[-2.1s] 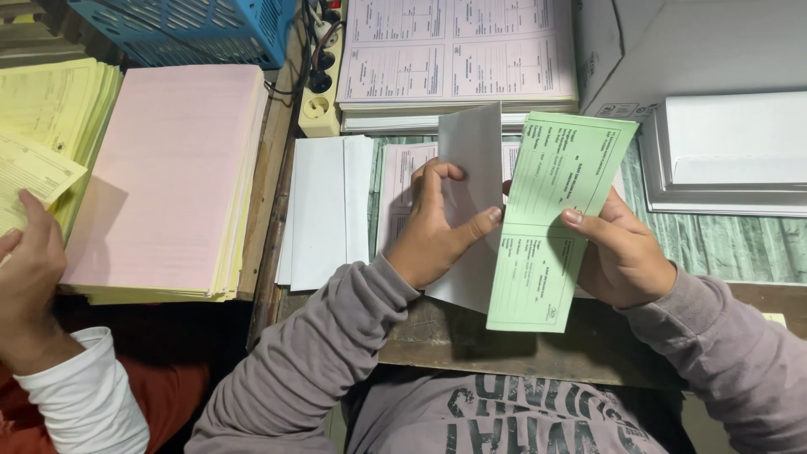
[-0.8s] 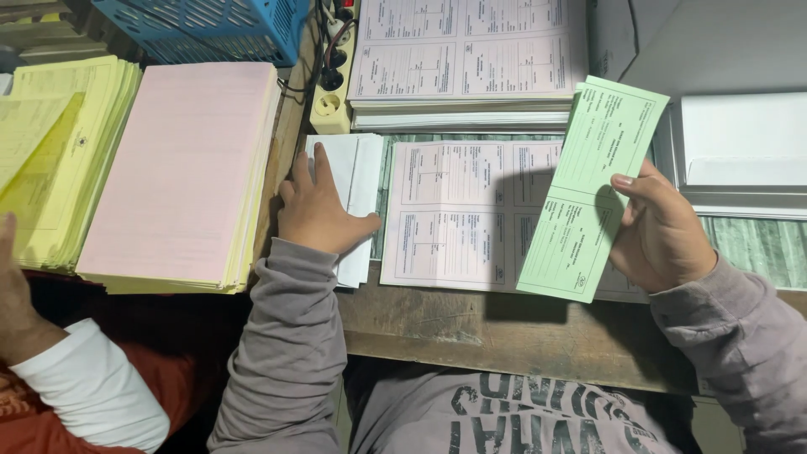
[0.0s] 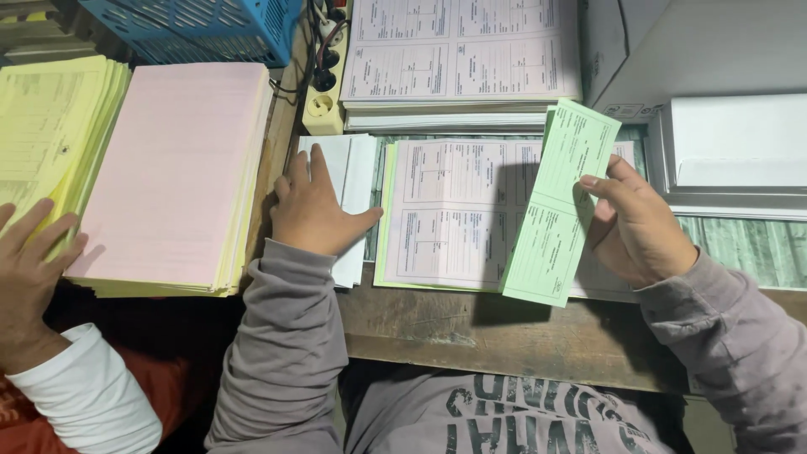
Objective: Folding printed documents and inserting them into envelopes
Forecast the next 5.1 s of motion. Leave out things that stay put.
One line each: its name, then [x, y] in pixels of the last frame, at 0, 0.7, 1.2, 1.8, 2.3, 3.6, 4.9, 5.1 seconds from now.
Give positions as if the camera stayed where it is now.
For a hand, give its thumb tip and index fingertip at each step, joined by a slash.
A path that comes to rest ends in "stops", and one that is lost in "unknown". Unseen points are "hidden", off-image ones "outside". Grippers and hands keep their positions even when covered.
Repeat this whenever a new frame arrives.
white envelope: [338, 202] [322, 211] stops
green printed form: [560, 206] [559, 217] [532, 234] [513, 224] [531, 185] [500, 210] stops
left hand: [381, 207]/[318, 146] [421, 192]/[380, 126] [500, 242]/[513, 207] [520, 279]/[511, 197] [433, 185]/[421, 131] [493, 238]/[494, 169] [507, 226]/[466, 155] [500, 226]/[452, 162]
right hand: [581, 180]/[574, 149] [582, 203]/[564, 180] [543, 212]/[538, 190] [541, 216]/[545, 199] [614, 173]/[620, 136] [534, 222]/[538, 175] [514, 211]/[534, 155] [509, 217]/[534, 156]

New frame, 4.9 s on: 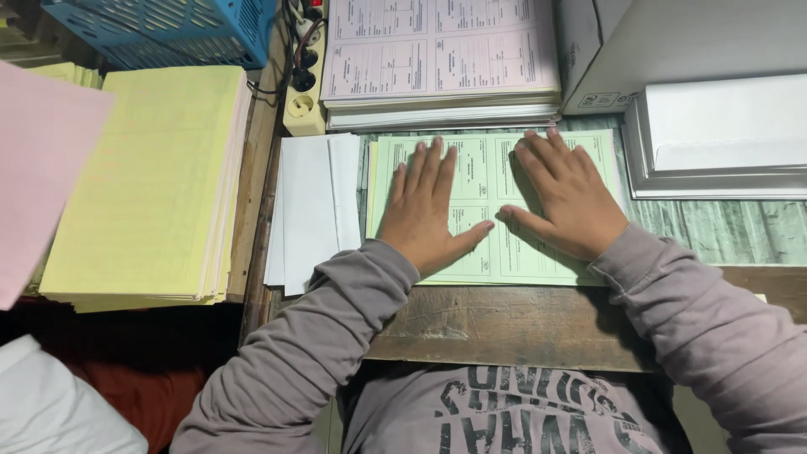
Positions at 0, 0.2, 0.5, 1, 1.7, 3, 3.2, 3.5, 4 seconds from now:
green printed form: [492, 207] [490, 208] [492, 209] [492, 208] [494, 208] [528, 159] [516, 139] [489, 138] [498, 180]
thin stack of pink, green and yellow forms: hidden hidden hidden hidden hidden [542, 83] [537, 91] [515, 55] hidden
left hand: [494, 222]/[450, 153] [487, 222]/[436, 161] [470, 207]/[400, 159] [466, 203]/[402, 149] [465, 202]/[406, 149] [387, 146]/[377, 136] [364, 146]/[362, 154] [368, 150]/[354, 123] [383, 163]/[376, 124]
right hand: [500, 207]/[517, 150] [495, 212]/[517, 151] [519, 188]/[548, 137] [531, 166]/[564, 136] [544, 167]/[574, 134] [724, 123]/[792, 68] [659, 128]/[709, 104] [643, 132]/[682, 101] [624, 154]/[656, 110]

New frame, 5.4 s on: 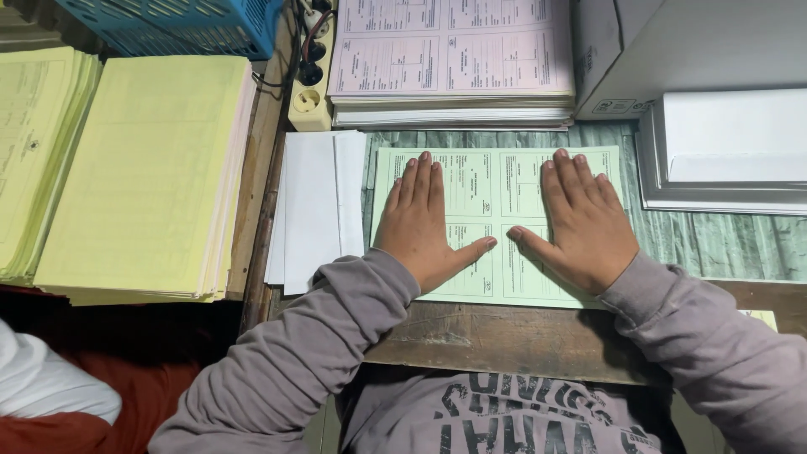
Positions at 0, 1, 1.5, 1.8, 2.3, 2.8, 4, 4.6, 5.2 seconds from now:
white envelope: [740, 135] [740, 135] [740, 135] [740, 135] [728, 134] [728, 127] [482, 190] [496, 172] [441, 137]
left hand: [495, 240]/[436, 169] [487, 232]/[423, 170] [488, 228]/[450, 149] [477, 233]/[473, 211] [363, 199]/[297, 140] [363, 198]/[313, 126] [439, 187]/[446, 142] [460, 200]/[467, 183] [407, 163]/[409, 140]
right hand: [511, 229]/[545, 167] [510, 227]/[546, 169] [622, 198]/[621, 160] [711, 194]/[714, 137] [717, 191]/[707, 158] [726, 169]/[719, 151] [546, 234]/[528, 214] [519, 206]/[520, 183] [646, 130]/[636, 151]

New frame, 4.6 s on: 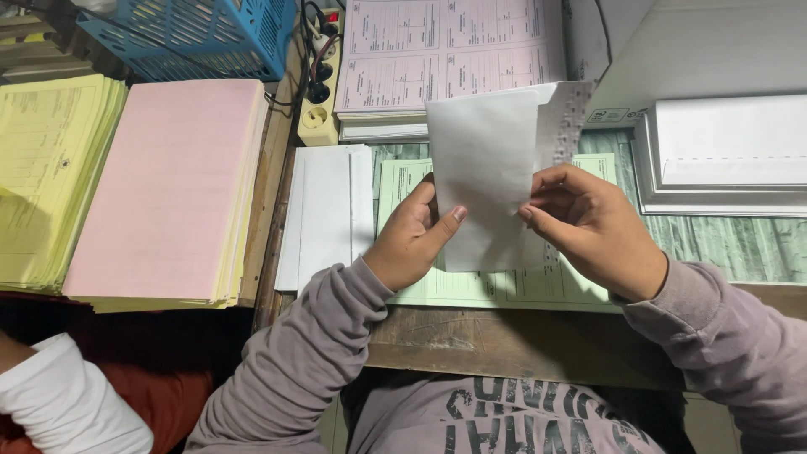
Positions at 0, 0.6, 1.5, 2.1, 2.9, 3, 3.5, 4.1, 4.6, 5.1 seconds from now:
white envelope: [492, 179] [442, 149] [465, 172] [332, 203] [332, 213] [333, 213] [333, 215] [327, 212] stops
yellow printed form: hidden [649, 144] [535, 285] [538, 270] [540, 264] [540, 264] [546, 257] [511, 228] [522, 156] [502, 171]
left hand: [463, 208]/[469, 193] [412, 174]/[414, 153] [494, 245]/[446, 149] [375, 233]/[326, 180] [367, 232]/[319, 180] [367, 234]/[317, 186] [343, 305]/[335, 208] [393, 293]/[390, 188] [477, 190]/[475, 152] [457, 180]/[455, 154]
right hand: [520, 213]/[520, 191] [640, 139]/[631, 159] [537, 229]/[481, 205] [562, 206]/[505, 186] [561, 198]/[507, 188] [560, 199]/[506, 188] [588, 175]/[512, 186] [540, 215]/[527, 140] [558, 175]/[562, 156] [543, 177]/[546, 166]

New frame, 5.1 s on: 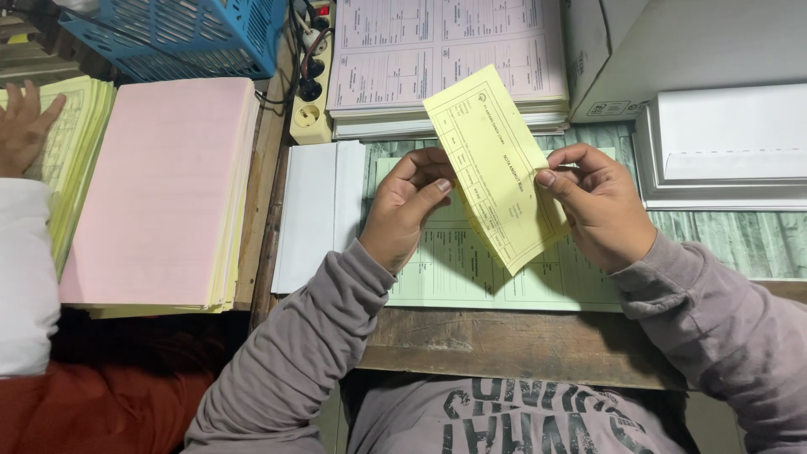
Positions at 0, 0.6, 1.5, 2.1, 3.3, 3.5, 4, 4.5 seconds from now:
yellow printed form: [496, 168] [514, 170] [474, 185] [494, 152] [502, 232] stops
left hand: [450, 178]/[447, 152] [462, 206]/[432, 148] [463, 217]/[465, 171] [409, 195]/[392, 121] [422, 218]/[390, 135] [417, 212]/[412, 146] [486, 284]/[498, 213] [486, 281]/[493, 216]
right hand: [538, 172]/[541, 162] [584, 181]/[569, 163] [556, 195]/[551, 206] [617, 149]/[656, 122] [603, 235]/[596, 210] [599, 237]/[591, 215] [605, 234]/[592, 203] [501, 242]/[488, 201]

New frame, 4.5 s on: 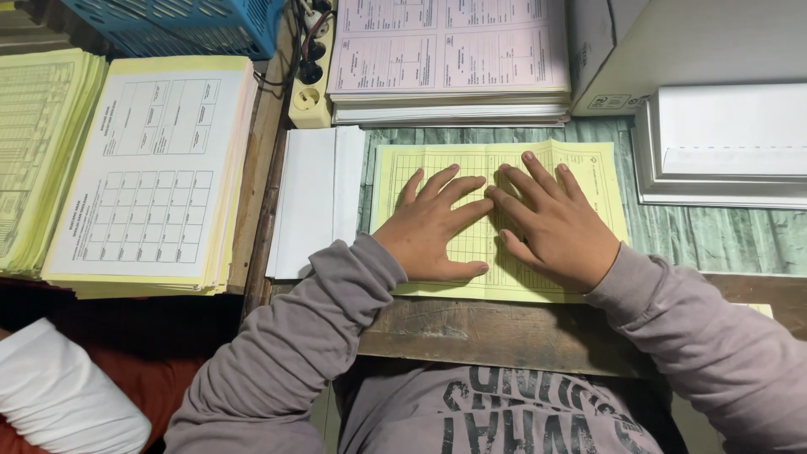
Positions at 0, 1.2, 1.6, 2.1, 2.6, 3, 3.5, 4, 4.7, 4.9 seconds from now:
left hand: [485, 269]/[495, 205] [497, 266]/[490, 190] [478, 222]/[419, 162] [473, 218]/[426, 151] [501, 308]/[519, 197] [508, 305]/[533, 215] [514, 263]/[489, 181] [479, 216]/[416, 155] [495, 277]/[464, 179] [496, 250]/[438, 173]
right hand: [501, 231]/[489, 190] [495, 243]/[501, 176] [523, 212]/[548, 152] [559, 267]/[539, 174] [543, 185]/[545, 134] [538, 180]/[536, 133] [494, 236]/[495, 173] [520, 213]/[549, 153] [496, 270]/[499, 187] [508, 253]/[524, 178]

